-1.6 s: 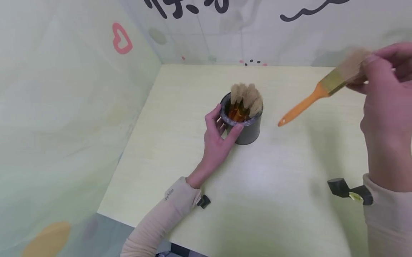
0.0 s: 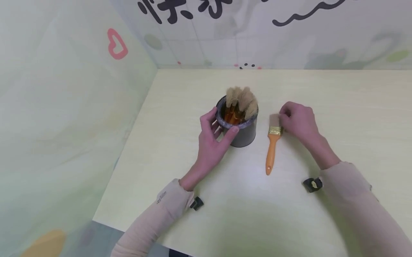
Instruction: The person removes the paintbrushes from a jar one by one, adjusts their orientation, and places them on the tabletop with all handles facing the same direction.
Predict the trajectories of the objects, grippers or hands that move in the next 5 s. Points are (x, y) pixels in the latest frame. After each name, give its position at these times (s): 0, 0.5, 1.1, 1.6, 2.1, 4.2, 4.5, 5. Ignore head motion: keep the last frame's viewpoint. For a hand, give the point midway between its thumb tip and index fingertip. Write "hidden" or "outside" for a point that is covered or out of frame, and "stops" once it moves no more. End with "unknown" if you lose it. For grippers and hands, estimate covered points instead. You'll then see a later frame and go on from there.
narrow paintbrush with orange handle: hidden hidden hidden hidden (241, 119) (311, 85) (314, 100) (298, 123)
right hand: (275, 116) (271, 114) (268, 96) (252, 103) (243, 110) (340, 60) (337, 71) (305, 95)

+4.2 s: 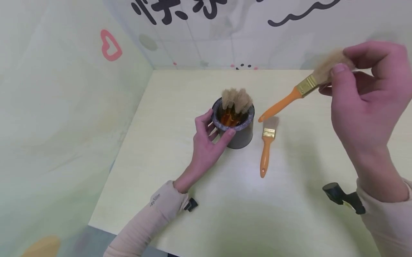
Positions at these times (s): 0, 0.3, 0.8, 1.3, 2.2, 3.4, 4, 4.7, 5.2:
narrow paintbrush with orange handle: (303, 90) (306, 104) (292, 127) (286, 138) (287, 168) stops
right hand: (334, 62) (332, 72) (300, 97) (287, 109) (286, 107) (230, 99) (234, 97) (237, 97) (218, 115)

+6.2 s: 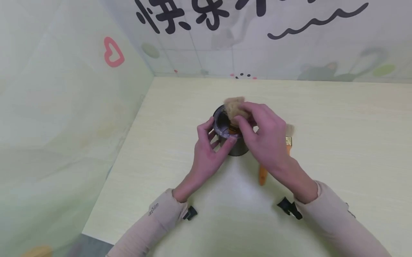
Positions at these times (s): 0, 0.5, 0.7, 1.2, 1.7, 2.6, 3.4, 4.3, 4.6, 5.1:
narrow paintbrush with orange handle: hidden (242, 126) (243, 123) (269, 101) (306, 106) (316, 152) (314, 155) (312, 154) (311, 155) (323, 154)
right hand: (231, 113) (241, 106) (247, 100) (277, 78) (322, 77) (310, 123) (306, 128) (301, 126) (302, 124) (275, 109)

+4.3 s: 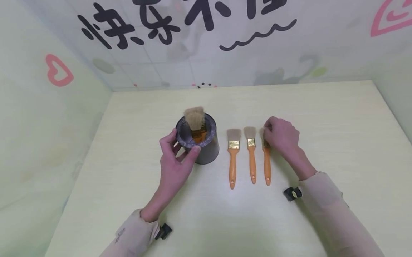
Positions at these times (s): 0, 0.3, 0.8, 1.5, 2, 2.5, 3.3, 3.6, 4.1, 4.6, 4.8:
narrow paintbrush with orange handle: hidden hidden hidden hidden hidden (190, 140) (204, 133) (214, 119) (237, 125) (261, 145) (272, 147)
right hand: (260, 128) (260, 126) (233, 116) (190, 128) (182, 124) (185, 126) (205, 111) (223, 98) (247, 97) (261, 115) (273, 120)

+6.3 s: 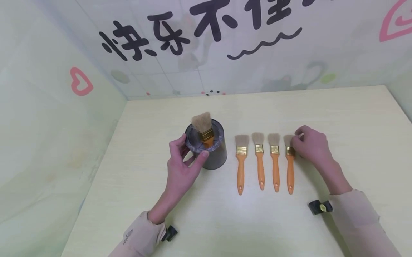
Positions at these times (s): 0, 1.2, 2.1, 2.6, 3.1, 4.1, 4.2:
narrow paintbrush with orange handle: (290, 162) (294, 153) stops
wide paintbrush with orange handle: (209, 141) (209, 141) (210, 142) (209, 138) (211, 129) (247, 106) (251, 107)
right hand: (288, 137) (201, 115) (197, 122) (200, 115) (207, 104) (265, 82) (271, 84)

